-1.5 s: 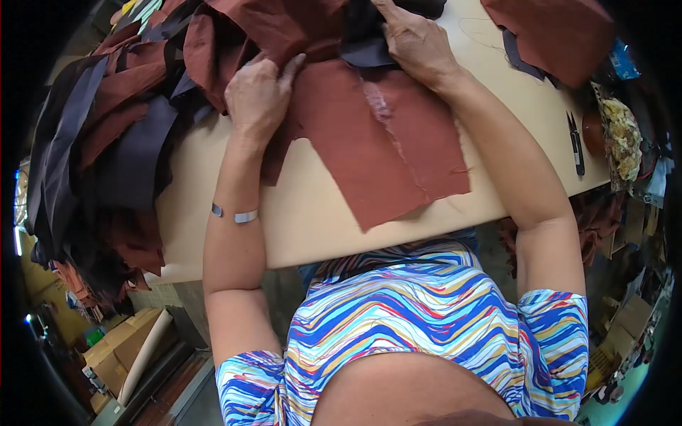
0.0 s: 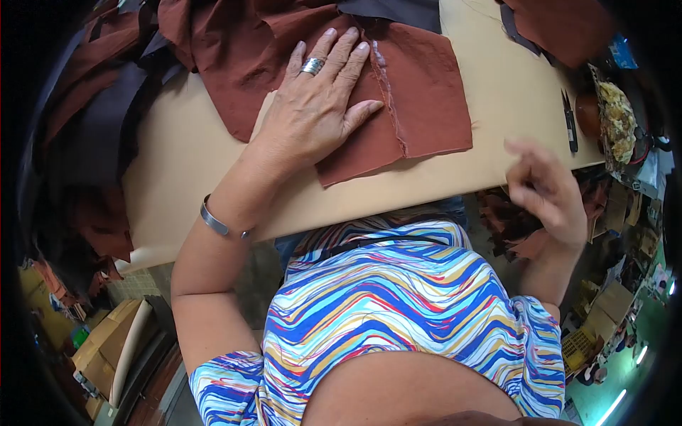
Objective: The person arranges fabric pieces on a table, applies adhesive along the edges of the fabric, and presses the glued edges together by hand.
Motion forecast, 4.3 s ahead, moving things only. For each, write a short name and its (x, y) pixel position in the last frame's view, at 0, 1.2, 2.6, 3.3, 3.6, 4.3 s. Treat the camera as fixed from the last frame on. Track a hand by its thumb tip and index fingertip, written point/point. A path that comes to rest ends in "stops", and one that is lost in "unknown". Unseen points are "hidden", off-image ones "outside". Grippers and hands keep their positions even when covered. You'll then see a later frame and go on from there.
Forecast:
rust-brown seamed fabric piece: (368, 91) (370, 89) (381, 84) (384, 87) (385, 91) (389, 100)
left hand: (374, 102)/(363, 44) (356, 169)/(393, 136) (363, 151)/(400, 120) (358, 125)/(412, 111) (363, 111)/(406, 87) (377, 160)/(418, 130)
right hand: (513, 195)/(503, 137) (456, 113)/(468, 62) (457, 85)/(453, 39) (458, 68)/(454, 25) (429, 163)/(417, 140) (434, 190)/(429, 178)

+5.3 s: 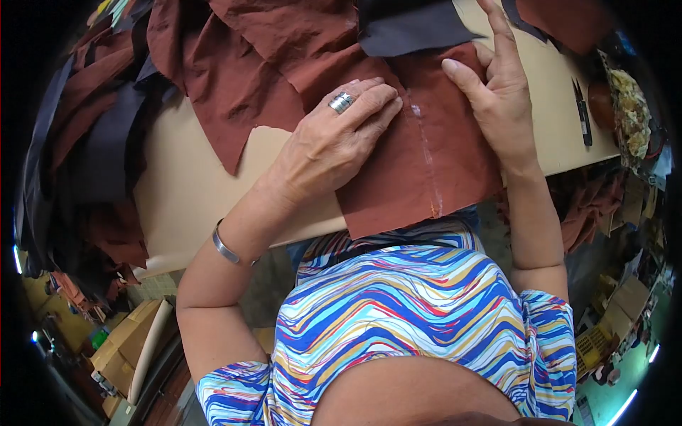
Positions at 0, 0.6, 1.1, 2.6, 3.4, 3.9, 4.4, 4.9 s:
rust-brown seamed fabric piece: (394, 122) (397, 124) (398, 120) (392, 110) (381, 109) (382, 108) (383, 105) (386, 102)
dark navy fabric piece: (410, 28) (410, 28) (415, 27) (380, 7) outside outside outside outside
left hand: (367, 132)/(397, 103) (371, 131)/(418, 113) (380, 122)/(406, 100) (350, 103)/(386, 67) (365, 1)/outside outside outside outside
right hand: (450, 69)/(459, 2) (464, 71)/(446, 7) (466, 67)/outside (444, 13)/outside (407, 97)/(387, 74) (406, 98)/(385, 77) (403, 96)/(394, 84) (402, 87)/(387, 66)

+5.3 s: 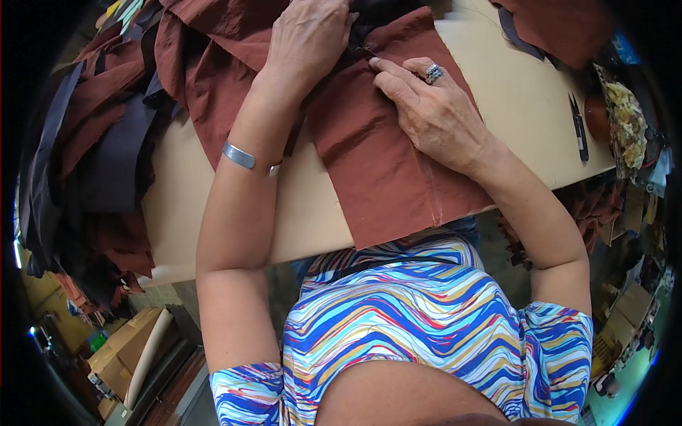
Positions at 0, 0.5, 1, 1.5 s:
dark navy fabric piece: (382, 11) (385, 11) (395, 6) (398, 13)
left hand: (346, 13)/(338, 11) (359, 21)/(337, 7) (345, 21)/(333, 11) (342, 10)/(336, 5)

